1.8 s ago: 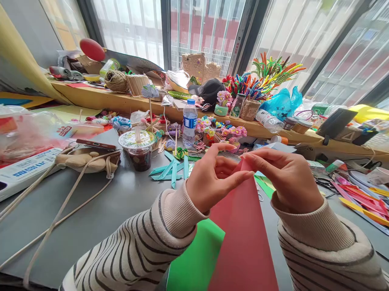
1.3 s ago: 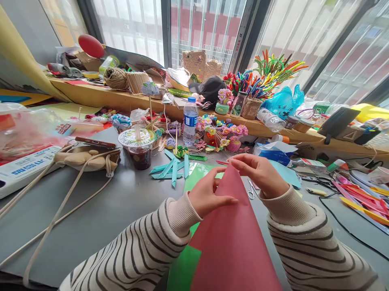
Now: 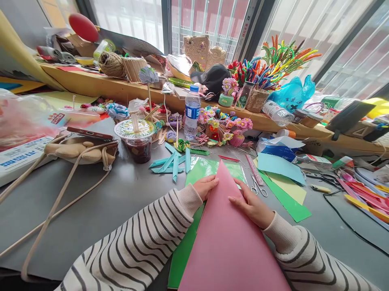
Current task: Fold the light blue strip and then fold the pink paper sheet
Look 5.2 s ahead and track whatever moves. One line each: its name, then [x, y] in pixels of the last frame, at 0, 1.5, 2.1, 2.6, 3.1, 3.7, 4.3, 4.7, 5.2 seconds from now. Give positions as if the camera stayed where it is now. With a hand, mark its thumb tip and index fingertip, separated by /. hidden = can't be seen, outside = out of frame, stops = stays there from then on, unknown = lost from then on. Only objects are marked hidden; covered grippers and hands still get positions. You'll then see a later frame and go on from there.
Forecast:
left hand: [224, 180]/[228, 178] [224, 182]/[227, 180] [225, 183]/[224, 184] [224, 182]/[225, 183] [224, 179]/[226, 182] [226, 180]/[229, 186] [227, 184]/[229, 192] [229, 185]/[230, 195] [229, 185]/[231, 195]
right hand: [230, 197]/[228, 177] [221, 166]/[220, 166] [222, 167]/[220, 166] [221, 164]/[221, 165] [223, 159]/[221, 158] [228, 150]/[226, 150] [232, 150]/[230, 151] [232, 147]/[231, 149] [234, 142]/[230, 150]

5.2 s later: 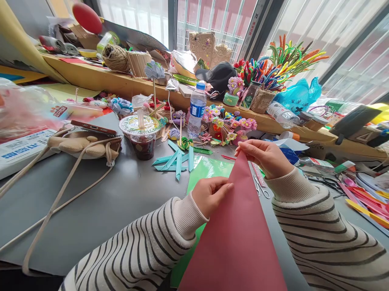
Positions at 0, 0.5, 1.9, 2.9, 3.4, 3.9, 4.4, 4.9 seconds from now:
pink paper sheet: [236, 237] [218, 130] [255, 178] [249, 162] [238, 225] [240, 222] [246, 217] [241, 211]
left hand: [235, 186]/[237, 196] [199, 119]/[205, 108] [255, 220]/[271, 225] [192, 96]/[196, 93] [241, 157]/[242, 158] [250, 169]/[248, 180] [264, 163]/[259, 168] [254, 154]/[251, 162]
right hand: [242, 143]/[237, 150] [327, 125]/[310, 128] [282, 209]/[279, 221] [369, 194]/[342, 205] [291, 160]/[272, 159] [262, 141]/[257, 139] [264, 143]/[261, 143] [262, 139]/[251, 140]

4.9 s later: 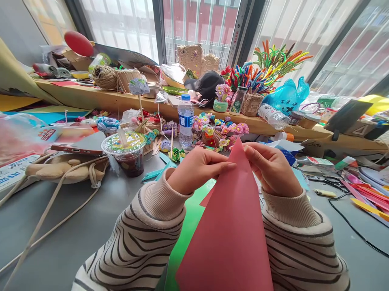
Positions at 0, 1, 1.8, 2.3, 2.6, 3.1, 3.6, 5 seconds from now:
pink paper sheet: [229, 233] [224, 221] [222, 226] [220, 234] [224, 234] [229, 236] [230, 235] [235, 239]
left hand: [238, 167]/[239, 174] [223, 158]/[224, 158] [225, 160]/[228, 161] [230, 171]/[232, 176] [232, 168]/[233, 172] [238, 170]/[237, 175] [239, 175]/[238, 181] [240, 177]/[241, 180]
right hand: [246, 149]/[235, 151] [238, 165]/[234, 156] [247, 169]/[242, 177] [243, 164]/[241, 168] [242, 166]/[242, 172] [247, 158]/[243, 159] [248, 156]/[244, 157] [247, 157]/[243, 153]

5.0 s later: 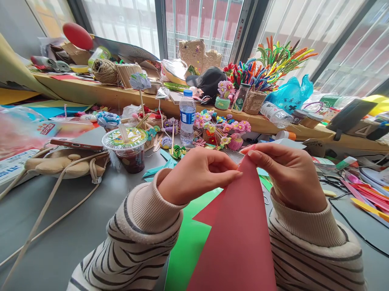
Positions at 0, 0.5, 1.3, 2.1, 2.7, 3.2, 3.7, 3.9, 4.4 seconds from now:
pink paper sheet: [237, 238] [237, 239] [235, 237] [230, 224] [227, 223] [230, 223] [227, 227] [225, 228] [227, 231]
left hand: [243, 176]/[244, 179] [241, 177]/[238, 182] [242, 177]/[236, 182] [237, 175]/[233, 181] [232, 169]/[231, 173] [233, 170]/[231, 174] [228, 152]/[227, 154] [227, 150]/[227, 151] [224, 142]/[223, 140]
right hand: [251, 156]/[246, 152] [250, 155]/[245, 153] [260, 146]/[250, 157] [260, 154]/[256, 150] [247, 163]/[238, 157] [248, 164]/[238, 158] [230, 179]/[222, 177] [227, 181]/[224, 183] [224, 184]/[223, 187]

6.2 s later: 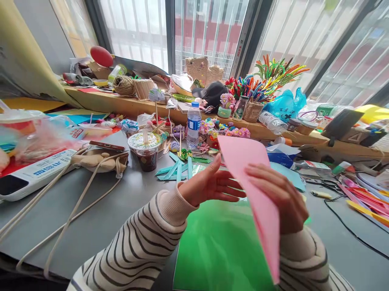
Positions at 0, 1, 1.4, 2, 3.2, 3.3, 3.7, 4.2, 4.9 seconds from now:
pink paper sheet: [254, 184] [239, 180] [238, 181] [237, 181] [229, 163] [229, 164] [228, 158] [227, 154] [226, 156]
left hand: [220, 156]/[245, 178] [225, 190]/[230, 195] [219, 186]/[221, 187] [220, 186]/[223, 188] [218, 179]/[218, 182] [219, 178]/[219, 180] [220, 171]/[219, 174] [220, 166]/[220, 169] [218, 167]/[218, 168]
right hand: [259, 190]/[251, 179] [242, 183]/[244, 174] [241, 185]/[243, 178] [240, 185]/[242, 178] [232, 193]/[229, 189] [232, 193]/[229, 188] [232, 195]/[229, 192] [232, 193]/[231, 197] [234, 196]/[230, 202]

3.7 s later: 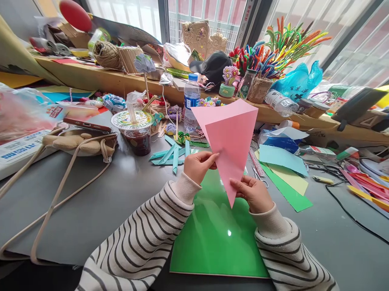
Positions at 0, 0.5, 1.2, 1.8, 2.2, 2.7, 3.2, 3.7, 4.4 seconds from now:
pink paper sheet: [230, 141] [228, 136] [228, 139] [248, 157] stops
left hand: [220, 155]/[219, 158] [221, 150]/[220, 153] [219, 151]/[218, 152] [227, 179]/[225, 182] [224, 167]/[224, 170] [222, 155]/[221, 155] [220, 151]/[219, 155] stops
right hand: [232, 181]/[229, 178] [233, 179]/[231, 183] [235, 183]/[229, 189] [249, 171]/[251, 166] [247, 173]/[249, 167] [247, 174]/[250, 167] [246, 175]/[249, 168] [247, 176]/[249, 169] [249, 174]/[251, 168]

